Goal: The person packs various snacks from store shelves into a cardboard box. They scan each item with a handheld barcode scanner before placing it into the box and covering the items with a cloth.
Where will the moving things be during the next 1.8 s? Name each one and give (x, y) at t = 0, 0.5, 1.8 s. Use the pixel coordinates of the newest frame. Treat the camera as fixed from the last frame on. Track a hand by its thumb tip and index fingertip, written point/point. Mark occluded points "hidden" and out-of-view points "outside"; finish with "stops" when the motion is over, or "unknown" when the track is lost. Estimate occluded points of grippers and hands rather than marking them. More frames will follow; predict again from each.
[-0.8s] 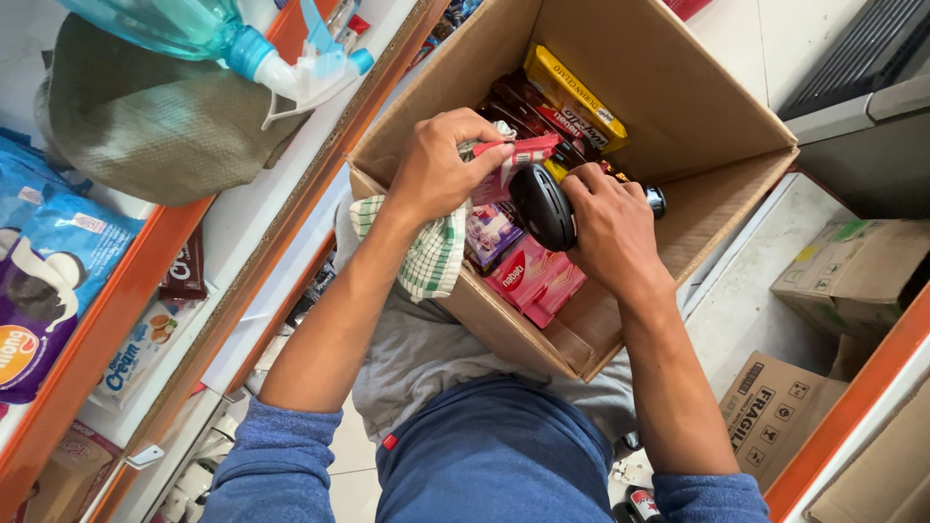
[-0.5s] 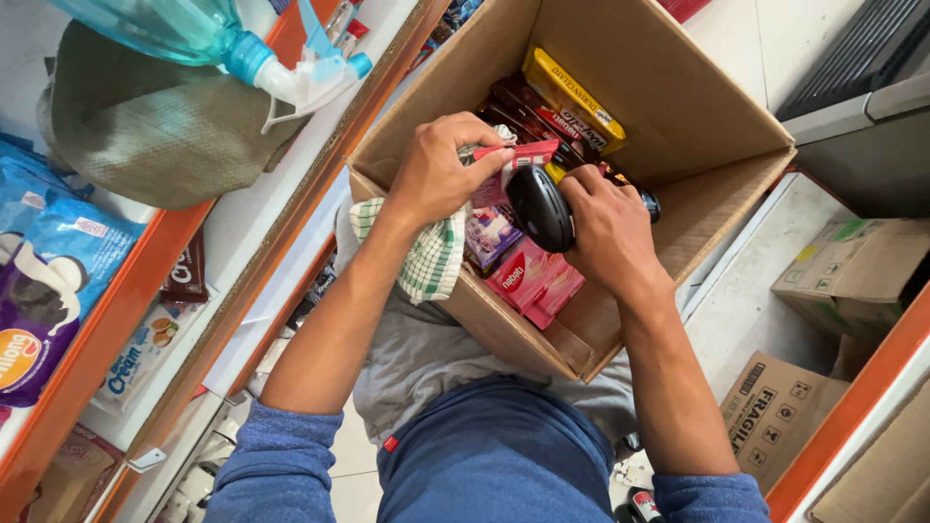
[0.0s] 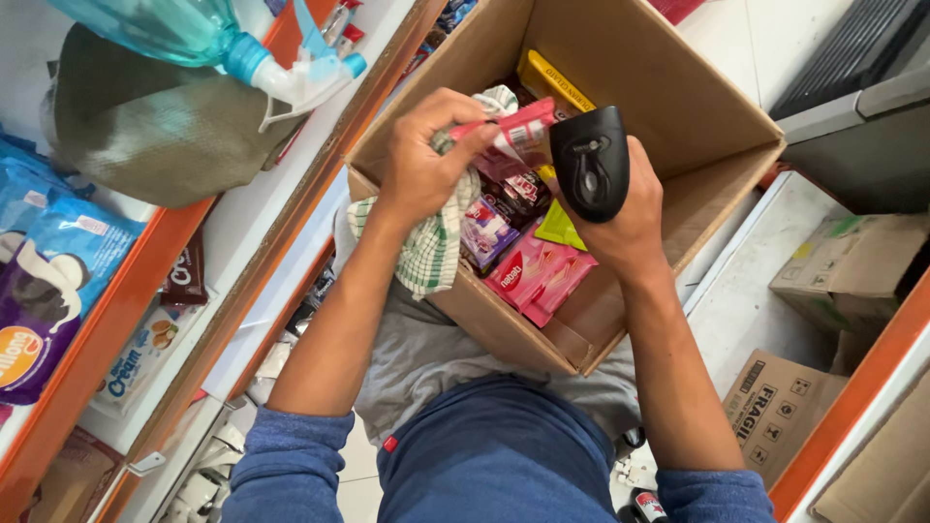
black handheld barcode scanner: (590, 164) (615, 163) (692, 148)
green and white checkered cloth: (430, 240) (460, 211) (574, 130)
bunch of pink snack packets: (511, 135) (527, 144) (606, 150)
left hand: (492, 129)/(486, 124) (458, 82)/(463, 68) (578, 198)/(601, 156)
right hand: (547, 179)/(579, 152) (553, 189)/(580, 161) (609, 171)/(651, 132)

